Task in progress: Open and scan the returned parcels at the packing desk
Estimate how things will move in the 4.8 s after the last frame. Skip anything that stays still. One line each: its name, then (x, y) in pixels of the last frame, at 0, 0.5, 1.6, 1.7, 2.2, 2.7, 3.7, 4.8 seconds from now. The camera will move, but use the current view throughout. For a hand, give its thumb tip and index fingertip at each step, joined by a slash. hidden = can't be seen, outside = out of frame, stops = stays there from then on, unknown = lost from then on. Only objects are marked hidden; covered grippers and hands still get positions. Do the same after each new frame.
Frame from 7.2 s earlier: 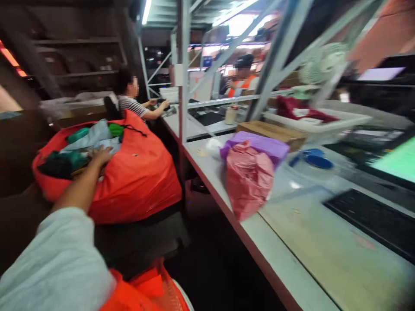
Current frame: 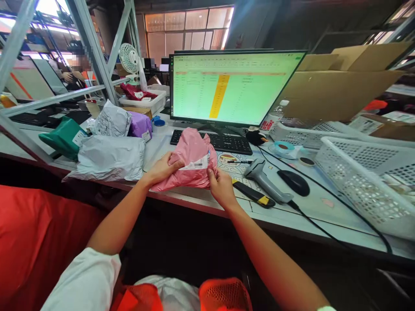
pink plastic mailer: (189, 162) (190, 171) (189, 174) (189, 174) (189, 174) (189, 174) (188, 173) (183, 171)
grey barcode scanner: (265, 180) (265, 180) (257, 173) (257, 172) (233, 164) (249, 160) (265, 174) (265, 174)
black and yellow utility knife: (252, 194) (252, 194) (252, 194) (252, 194) (252, 194) (252, 194) (252, 194) (225, 169)
left hand: (181, 162)/(178, 157) (175, 143)/(173, 148) unknown
right hand: (209, 170)/(209, 178) (216, 187)/(217, 196) unknown

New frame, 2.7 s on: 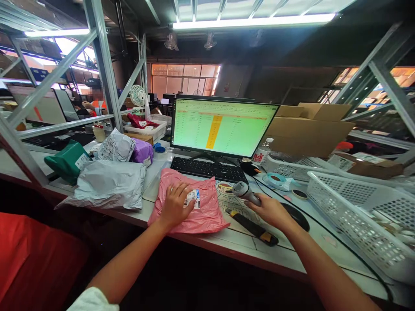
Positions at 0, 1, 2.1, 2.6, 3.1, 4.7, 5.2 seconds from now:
pink plastic mailer: (189, 203) (187, 201) (182, 199) (174, 197) (177, 203) (189, 227) (215, 236)
grey barcode scanner: (246, 193) (262, 216) stops
black and yellow utility knife: (254, 228) (254, 228) (226, 202) (223, 189) (241, 224) stops
cream bag with black lettering: hidden hidden hidden hidden hidden (184, 197) (202, 205)
left hand: (195, 203)/(193, 190) (187, 228)/(193, 204) (166, 196)/(161, 186) (159, 194)/(162, 198) (178, 189)/(178, 192) (179, 195)/(175, 191) (184, 203)/(186, 188)
right hand: (246, 202)/(250, 202) (223, 180)/(227, 176) (225, 204)/(217, 194) (221, 195)/(216, 191) (184, 208)/(181, 196) (198, 205)/(196, 206) (218, 210)/(217, 209)

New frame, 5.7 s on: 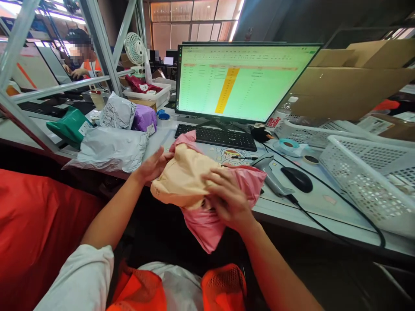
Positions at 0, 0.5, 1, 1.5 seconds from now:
pink plastic mailer: (217, 206) (203, 217) hidden hidden
cream bag with black lettering: (187, 177) (208, 271) (204, 199) (222, 265)
left hand: (170, 148)/(186, 160) (189, 258)/(186, 258) (181, 200)/(186, 192) (187, 247)/(190, 247)
right hand: (209, 195)/(204, 193) (211, 217)/(196, 216) unknown

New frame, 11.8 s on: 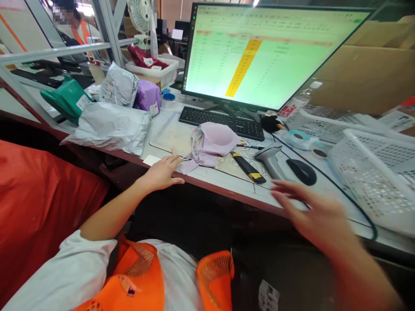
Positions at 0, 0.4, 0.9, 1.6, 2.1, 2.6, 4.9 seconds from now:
lilac bra with tags: (214, 142) (213, 142) (214, 142) (214, 140) (214, 140) (215, 140) (194, 125)
left hand: (184, 181)/(184, 160) (155, 163)/(161, 162) (182, 189)/(167, 178) (177, 203)/(179, 201) (180, 203)/(182, 202) (180, 204)/(182, 202) unknown
right hand: (273, 192)/(270, 184) (193, 167)/(190, 160) (200, 166)/(197, 160) (200, 166)/(199, 162) (202, 165)/(200, 162) (207, 164)/(207, 158) (223, 121)/(221, 122)

